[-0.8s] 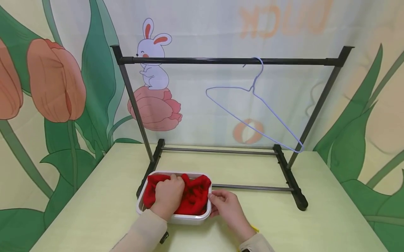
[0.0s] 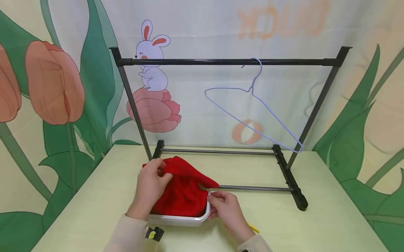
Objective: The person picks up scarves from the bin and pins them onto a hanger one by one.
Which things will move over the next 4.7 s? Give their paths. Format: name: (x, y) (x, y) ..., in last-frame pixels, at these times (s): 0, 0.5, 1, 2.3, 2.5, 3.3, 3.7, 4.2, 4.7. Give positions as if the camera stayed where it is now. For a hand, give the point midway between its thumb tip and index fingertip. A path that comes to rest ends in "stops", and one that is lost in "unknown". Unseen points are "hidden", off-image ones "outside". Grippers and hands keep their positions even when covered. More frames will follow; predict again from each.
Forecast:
red fringed scarf: (182, 188) (177, 175) (174, 163) (175, 167) (175, 167) (173, 168) (173, 167) (180, 164) (201, 165)
light blue wire hanger: (253, 109) (253, 109) (253, 109) (252, 110) (254, 111) (260, 99) (249, 120) (227, 141) (224, 150)
left hand: (172, 167) (164, 134) (161, 111) (169, 118) (168, 119) (166, 121) (165, 119) (172, 116) (201, 126)
right hand: (207, 191) (207, 191) (210, 190) (278, 137) (281, 135) (293, 134) (282, 153) (262, 172) (255, 181)

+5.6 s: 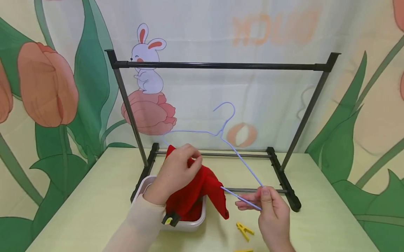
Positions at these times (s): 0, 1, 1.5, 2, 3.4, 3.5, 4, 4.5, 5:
red fringed scarf: (197, 188) (191, 179) (196, 188) (198, 193) (202, 190) (204, 192) (206, 193) (212, 193) (208, 189)
light blue wire hanger: (218, 153) (216, 151) (216, 151) (214, 151) (215, 152) (215, 152) (213, 149) (221, 145) (223, 143)
left hand: (202, 158) (186, 144) (189, 149) (219, 181) (205, 190) (205, 187) (211, 165) (202, 166) (176, 152)
right hand: (254, 187) (252, 187) (254, 187) (252, 186) (254, 183) (255, 183) (251, 180) (261, 179) (264, 175)

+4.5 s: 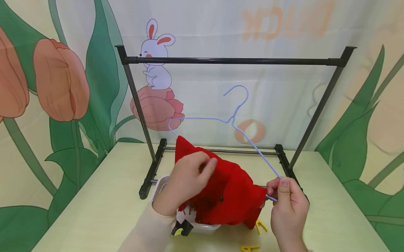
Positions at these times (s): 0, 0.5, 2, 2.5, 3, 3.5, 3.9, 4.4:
red fringed scarf: (220, 189) (215, 185) (216, 185) (218, 183) (227, 178) (241, 174) (243, 179) (234, 174)
light blue wire hanger: (230, 141) (231, 140) (229, 138) (225, 133) (236, 124) (252, 116) (253, 123) (243, 118)
left hand: (211, 162) (184, 148) (245, 173) (247, 166) (201, 130) (185, 121) (186, 130) (181, 129)
right hand: (269, 176) (273, 173) (278, 166) (275, 161) (288, 151) (316, 135) (306, 139) unknown

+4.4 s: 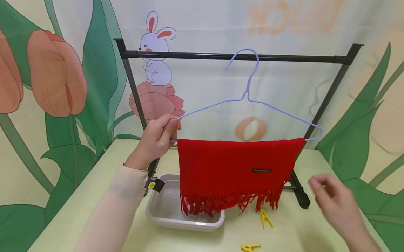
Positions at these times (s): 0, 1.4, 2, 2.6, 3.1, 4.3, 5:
red fringed scarf: (236, 174) (235, 179) (230, 185) (228, 188) (232, 186) stops
light blue wire hanger: (246, 116) (249, 129) (251, 135) (253, 138) (246, 135) (242, 132) (243, 133)
yellow clothespin: (250, 247) (244, 190) (192, 153) (188, 159) (184, 154) stops
yellow clothespin: (265, 218) (265, 218) (265, 218) (265, 218) (265, 218) (270, 215) (304, 164)
left hand: (182, 127) (187, 138) (190, 143) (191, 144) (187, 143) stops

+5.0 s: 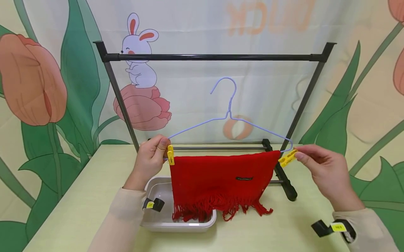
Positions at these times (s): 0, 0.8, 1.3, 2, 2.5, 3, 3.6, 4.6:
red fringed scarf: (221, 183) (222, 184) (222, 185) (224, 188) (227, 184) (238, 186) (243, 162) (227, 149)
light blue wire hanger: (229, 132) (231, 133) (231, 135) (235, 140) (241, 137) (250, 134) (251, 99) (222, 104)
yellow clothespin: (171, 155) (171, 155) (172, 157) (172, 158) (178, 145) (187, 141) (187, 110) (189, 104)
yellow clothespin: (287, 158) (283, 149) (280, 150) (286, 163) (291, 163) (305, 163) (314, 134) hidden
left hand: (173, 143) (173, 143) (173, 145) (174, 146) (147, 128) (138, 126) stops
right hand: (287, 150) (279, 141) (276, 143) (271, 144) (279, 145) (291, 144) (297, 111) (253, 113)

